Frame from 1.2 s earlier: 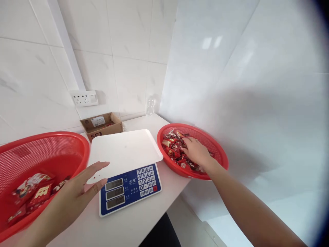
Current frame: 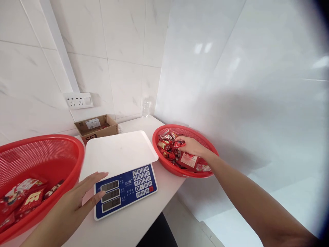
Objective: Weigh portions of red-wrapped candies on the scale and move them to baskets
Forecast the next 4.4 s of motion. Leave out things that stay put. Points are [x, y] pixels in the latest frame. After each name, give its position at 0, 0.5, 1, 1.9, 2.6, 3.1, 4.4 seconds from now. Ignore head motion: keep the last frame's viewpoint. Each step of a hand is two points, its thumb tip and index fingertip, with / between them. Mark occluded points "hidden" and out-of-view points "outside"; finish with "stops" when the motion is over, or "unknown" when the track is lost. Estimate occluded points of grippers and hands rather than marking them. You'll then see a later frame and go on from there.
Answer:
handful of red-wrapped candies: [178, 144] [127, 153] [126, 155] [120, 159] [126, 157] [126, 158] [121, 161]
left hand: [100, 190]/[104, 175] [112, 178]/[115, 164] [113, 165]/[114, 153] [119, 167]/[116, 155] [120, 166]/[118, 156] [118, 173]/[119, 160] [80, 241]/outside
right hand: [179, 149]/[174, 141] [127, 162]/[116, 150] [127, 158]/[122, 145] [125, 151]/[122, 147] [138, 158]/[128, 154] [137, 157]/[128, 155] [168, 164]/[165, 157]

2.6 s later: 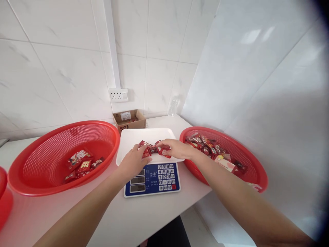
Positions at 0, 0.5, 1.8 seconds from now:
left hand: [149, 156]/[147, 147] [147, 162]/[147, 151] [119, 206]/[111, 225]
right hand: [165, 153]/[156, 148] [164, 151]/[155, 148] [197, 166]/[194, 158]

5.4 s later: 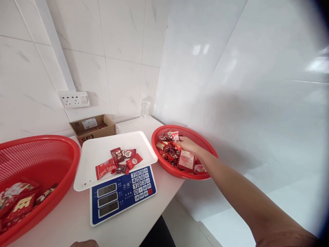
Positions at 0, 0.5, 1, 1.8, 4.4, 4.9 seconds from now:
red perforated plastic basket: [27, 183] [27, 183] [27, 183] [27, 183] hidden [5, 185]
handful of red-wrapped candies: [119, 162] [119, 162] [119, 162] [119, 162] [119, 162] [112, 165]
small red candy with yellow lettering: [177, 145] [178, 142] [124, 161] [124, 161] [124, 161] [121, 162]
right hand: [175, 142]/[173, 141] [176, 146]/[173, 141] [135, 148]/[131, 142] [165, 165]/[164, 158] [159, 165]/[159, 157] [115, 175]/[117, 154]

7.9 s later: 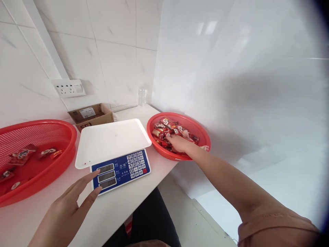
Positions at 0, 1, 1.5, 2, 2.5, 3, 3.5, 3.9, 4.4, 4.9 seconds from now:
pink square packet with red border: hidden [132, 138] [123, 141] [126, 141] [129, 140] stops
dark red candy with white label: hidden [121, 143] [111, 150] stops
cream and red snack packet: hidden hidden hidden hidden [156, 132] [160, 127] [164, 122] hidden hidden hidden
red and white lettered candy packet: hidden hidden hidden hidden hidden hidden hidden hidden [175, 135] [138, 128]
left hand: [97, 188]/[96, 172] [100, 206]/[105, 188] [87, 218]/[94, 197] [87, 215]/[96, 194] [106, 162]/[112, 154] [117, 149]/[120, 142] [108, 155]/[110, 144] [104, 163]/[108, 149] [108, 163]/[111, 151] [111, 161]/[116, 151]
right hand: [173, 147]/[165, 137] [128, 134]/[124, 125] [127, 136]/[125, 128] [126, 150]/[127, 151] [159, 132]/[158, 126] [160, 133]/[158, 119] [166, 126]/[166, 115] [170, 150]/[166, 143] [180, 136]/[173, 129] [140, 129]/[140, 120]

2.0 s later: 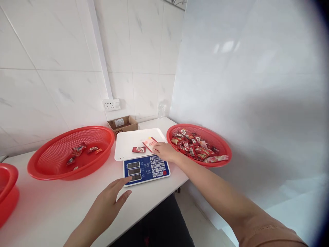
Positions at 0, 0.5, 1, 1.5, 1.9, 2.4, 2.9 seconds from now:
cream and red snack packet: hidden [176, 139] [179, 135] [183, 131] hidden hidden hidden
red and white lettered candy packet: hidden hidden hidden hidden hidden [193, 142] [162, 132]
left hand: [128, 188]/[132, 178] [139, 156]/[141, 152] [145, 149]/[146, 145] [138, 152]/[139, 145] [136, 158]/[138, 148] [139, 157]/[141, 150] [141, 156]/[144, 150]
right hand: [152, 151]/[151, 152] [179, 139]/[177, 134] [180, 140]/[177, 128] [185, 134]/[185, 125] [189, 155]/[185, 149] [198, 143]/[192, 137] [163, 134]/[163, 127]

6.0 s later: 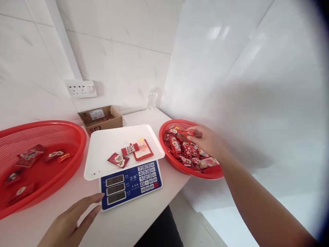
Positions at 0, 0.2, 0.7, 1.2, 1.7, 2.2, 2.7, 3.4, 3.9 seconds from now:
pink square packet with red border: [142, 150] [142, 150] [142, 150] [142, 150] [142, 150] [142, 150] [136, 156] [140, 152] [142, 153]
dark red candy with white label: [118, 160] [118, 160] [118, 160] [118, 160] [118, 160] [118, 160] [123, 163] [118, 164] [113, 165]
red and white lettered candy packet: [129, 150] [129, 150] [129, 150] [129, 150] [129, 150] [129, 150] [129, 155] [129, 164] [129, 165]
red packet with yellow print: [190, 132] [149, 136] [122, 149] [122, 149] [122, 149] [122, 149] [124, 150] [123, 149] [120, 151]
right hand: [188, 136]/[186, 132] [152, 138]/[147, 135] [174, 159]/[170, 152] [188, 163]/[190, 169] [154, 166]/[152, 156] [139, 164]/[138, 155] [137, 153]/[132, 149] [135, 165]/[133, 162] [169, 150]/[165, 144]

